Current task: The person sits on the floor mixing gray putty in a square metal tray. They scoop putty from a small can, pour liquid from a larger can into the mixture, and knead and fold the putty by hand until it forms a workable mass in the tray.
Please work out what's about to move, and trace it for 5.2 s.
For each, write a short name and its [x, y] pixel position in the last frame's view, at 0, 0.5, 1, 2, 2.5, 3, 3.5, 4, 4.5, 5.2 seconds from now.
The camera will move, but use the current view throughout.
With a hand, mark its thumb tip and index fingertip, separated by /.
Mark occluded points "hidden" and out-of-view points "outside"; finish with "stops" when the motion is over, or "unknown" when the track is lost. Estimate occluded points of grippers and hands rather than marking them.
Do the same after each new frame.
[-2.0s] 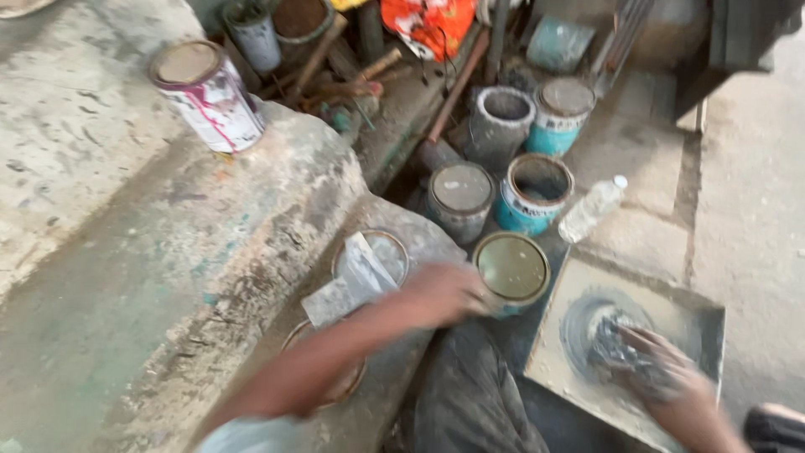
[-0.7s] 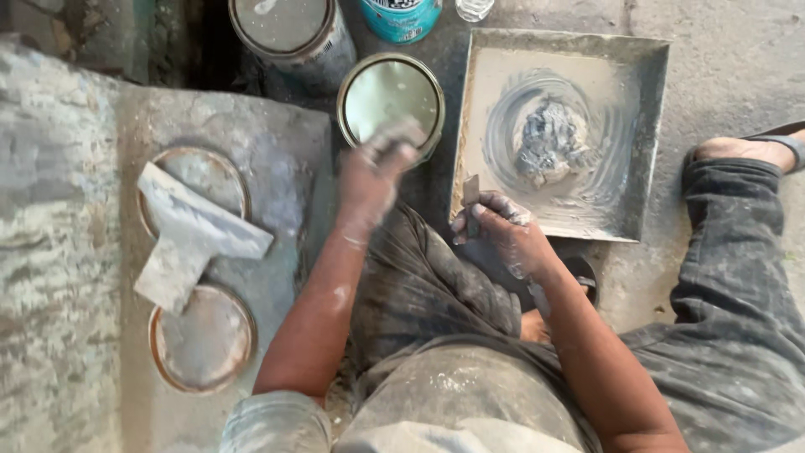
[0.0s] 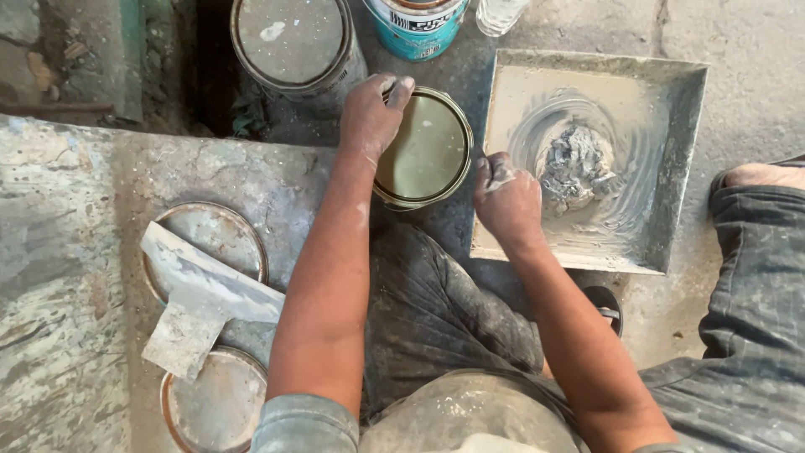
small teal putty can with gold rim: [416, 150] [415, 152] [415, 154] [429, 155] [430, 157] [431, 148] [424, 132] [437, 131] stops
small flat metal blade: [481, 160] [477, 163] [475, 163] [487, 139] [474, 114] [479, 101] [487, 95] [502, 149] [489, 148] [489, 130]
left hand: [409, 83]/[401, 84] [405, 77]/[392, 93] [425, 83]/[407, 87] [456, 90]/[444, 98] [455, 88]/[444, 94] [393, 101]/[376, 85] [369, 110]/[369, 102] [425, 69]/[416, 68] [423, 61]/[415, 65] [420, 70]/[414, 73]
right hand: [482, 161]/[488, 167] [482, 169]/[480, 176] [479, 169]/[476, 174] [493, 155]/[495, 137] [485, 133]/[481, 111] [479, 110]/[480, 92] [494, 92]/[489, 87] [505, 155]/[504, 151] [491, 149]/[495, 142] [492, 134]/[492, 125]

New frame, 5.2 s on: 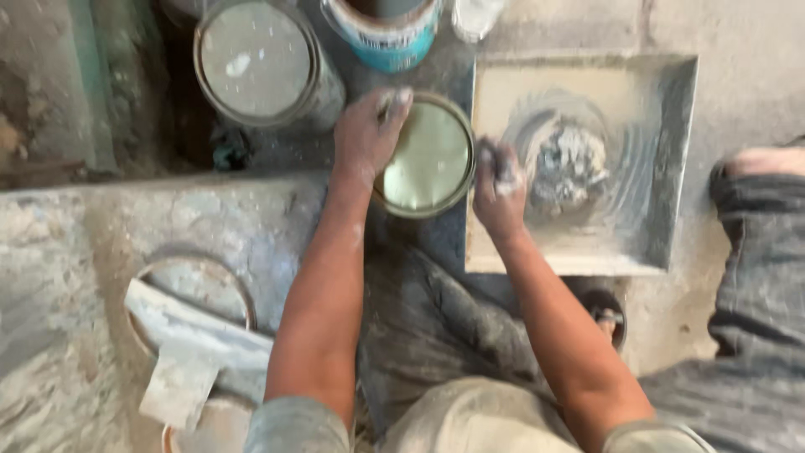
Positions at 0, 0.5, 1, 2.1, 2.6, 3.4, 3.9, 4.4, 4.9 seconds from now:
round gold metal can lid: [424, 156] [424, 156] [424, 156] [431, 165] [420, 169] [413, 170] [410, 201] [87, 392] [130, 427]
small flat metal blade: [481, 148] [474, 129] [455, 107] [470, 137] [464, 122] [447, 124] [460, 120] hidden hidden
left hand: [407, 98]/[401, 97] [399, 102]/[396, 99] [392, 102]/[394, 104] [434, 122]/[447, 103] [455, 121]/[437, 86] [463, 145]/[426, 109] [392, 202]/[387, 180] [180, 368]/[159, 358] [221, 392]/[216, 380]
right hand: [484, 153]/[484, 143] [478, 135]/[473, 124] [460, 114]/[452, 101] [472, 144]/[473, 120] [466, 130]/[462, 114] [454, 136]/[451, 120] [454, 125]/[453, 117] [499, 171]/[498, 144] [419, 217]/[413, 195]

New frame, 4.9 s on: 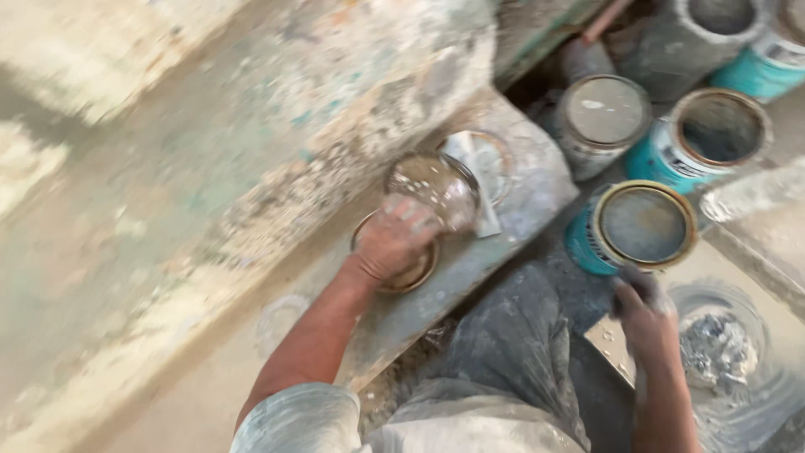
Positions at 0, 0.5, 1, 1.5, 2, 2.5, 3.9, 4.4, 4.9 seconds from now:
round gold metal can lid: [433, 193] [372, 150] hidden hidden hidden hidden hidden hidden hidden
small teal putty can with gold rim: [633, 229] [633, 229] [633, 229] [638, 237] [634, 246] [631, 257] [632, 256] [623, 249] [621, 246]
smooth gray putty lump: hidden hidden hidden hidden [631, 240] [609, 249] [609, 256] [640, 237] [649, 233]
left hand: [422, 239]/[434, 229] [375, 211]/[376, 204] [513, 288]/[525, 260] [599, 208]/[595, 195] [595, 206]/[600, 203] [581, 217]/[591, 215] [577, 216]/[591, 216] [578, 207]/[595, 205] [572, 204]/[592, 203]
right hand: [612, 277]/[613, 264] [571, 201]/[579, 180] [649, 310]/[662, 297] [601, 243]/[598, 230] [647, 266]/[639, 252] [606, 269]/[618, 247] [607, 286]/[613, 241] [661, 260]/[648, 233] [712, 230]/[679, 215]

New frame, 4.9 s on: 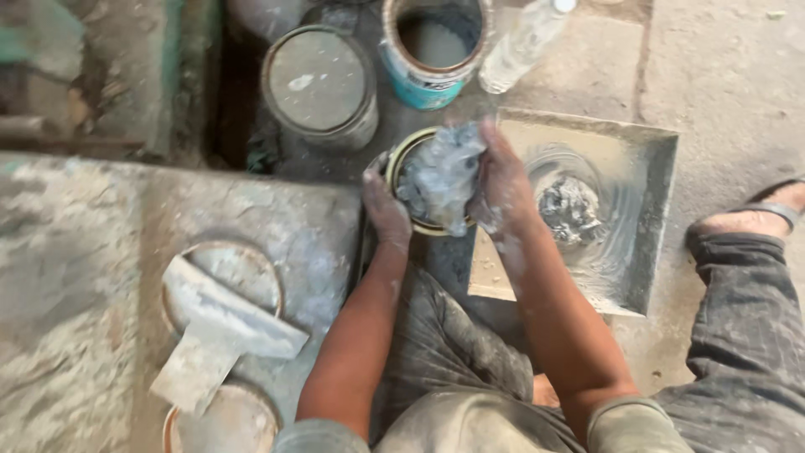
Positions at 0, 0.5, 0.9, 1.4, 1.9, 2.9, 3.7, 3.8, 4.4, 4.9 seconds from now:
small teal putty can with gold rim: [435, 181] [415, 187] [417, 187] [433, 175] [426, 176] [412, 183] [413, 179] stops
smooth gray putty lump: [441, 174] [422, 181] [425, 185] [435, 189] [620, 245] [629, 205] [569, 213] [568, 217] [794, 253] [599, 226]
left hand: [367, 172]/[384, 153] [349, 182]/[371, 163] [356, 183]/[369, 164] [360, 172]/[377, 154] [356, 168]/[375, 147] [346, 173]/[364, 153] [349, 170]/[366, 151] stops
right hand: [487, 137]/[454, 136] [489, 166]/[457, 149] [497, 166]/[452, 149] [499, 170]/[454, 151] [658, 240]/[619, 205] [632, 219]/[638, 191] [569, 232]/[587, 223] [562, 251]/[575, 249] [759, 259]/outside [609, 243]/[615, 214]

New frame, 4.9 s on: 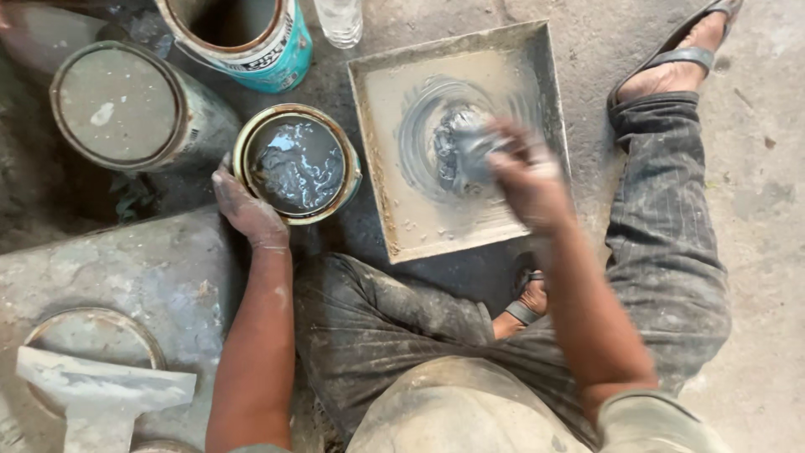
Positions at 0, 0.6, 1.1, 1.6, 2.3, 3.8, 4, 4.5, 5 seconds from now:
small teal putty can with gold rim: [297, 164] [297, 163] [296, 162] [297, 163] [294, 161] [275, 179] stops
large open teal Fine Coat can: [240, 40] [240, 40] [240, 40] [240, 40] [240, 40] [367, 125] [405, 136] [395, 98] [377, 90]
smooth gray putty lump: [479, 148] [496, 131] [490, 160] [516, 143] [270, 157] hidden hidden hidden hidden
left hand: [212, 177]/[232, 150] [212, 174]/[228, 148] [213, 172]/[225, 149] [214, 172]/[232, 145] [225, 168]/[239, 141] [356, 86]/[344, 73] [381, 108]/[370, 96] [350, 103]/[357, 89] [312, 118]/[320, 98]
right hand: [495, 163]/[495, 130] [534, 123]/[516, 102] [529, 135]/[496, 124] [574, 124]/[525, 112] [313, 149]/[284, 139] [474, 245]/[469, 228] [473, 256]/[469, 241] stops

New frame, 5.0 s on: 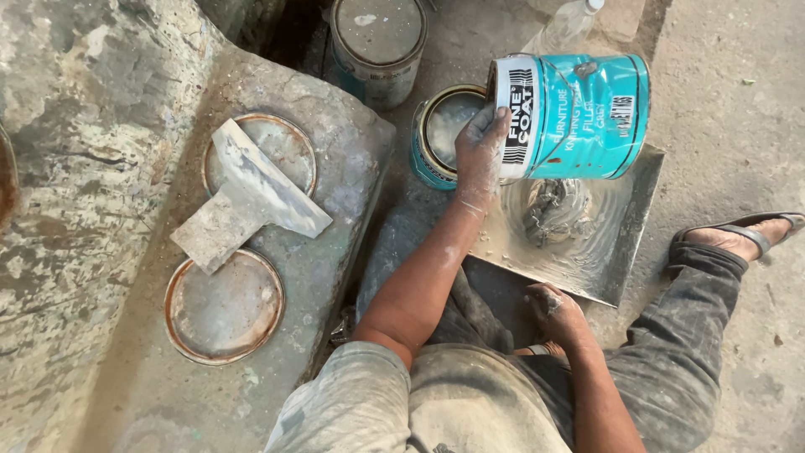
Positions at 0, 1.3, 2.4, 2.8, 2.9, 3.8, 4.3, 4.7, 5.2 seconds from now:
large open teal Fine Coat can: [570, 117] [507, 107] [490, 53] [484, 33] [480, 44] stops
mottled gray and beige putty mass: [557, 210] [557, 210] [557, 210] [549, 211] [551, 203] [552, 195] [561, 205] [569, 194] [544, 238]
left hand: [505, 111]/[513, 104] [425, 113]/[442, 101] unknown
right hand: [527, 297]/[527, 286] [518, 295]/[518, 286] [524, 289]/[526, 276] [527, 224]/[553, 182] [523, 219]/[551, 176] [526, 166]/[567, 158] [526, 234]/[524, 227] [551, 227]/[548, 198] [554, 229]/[577, 213]

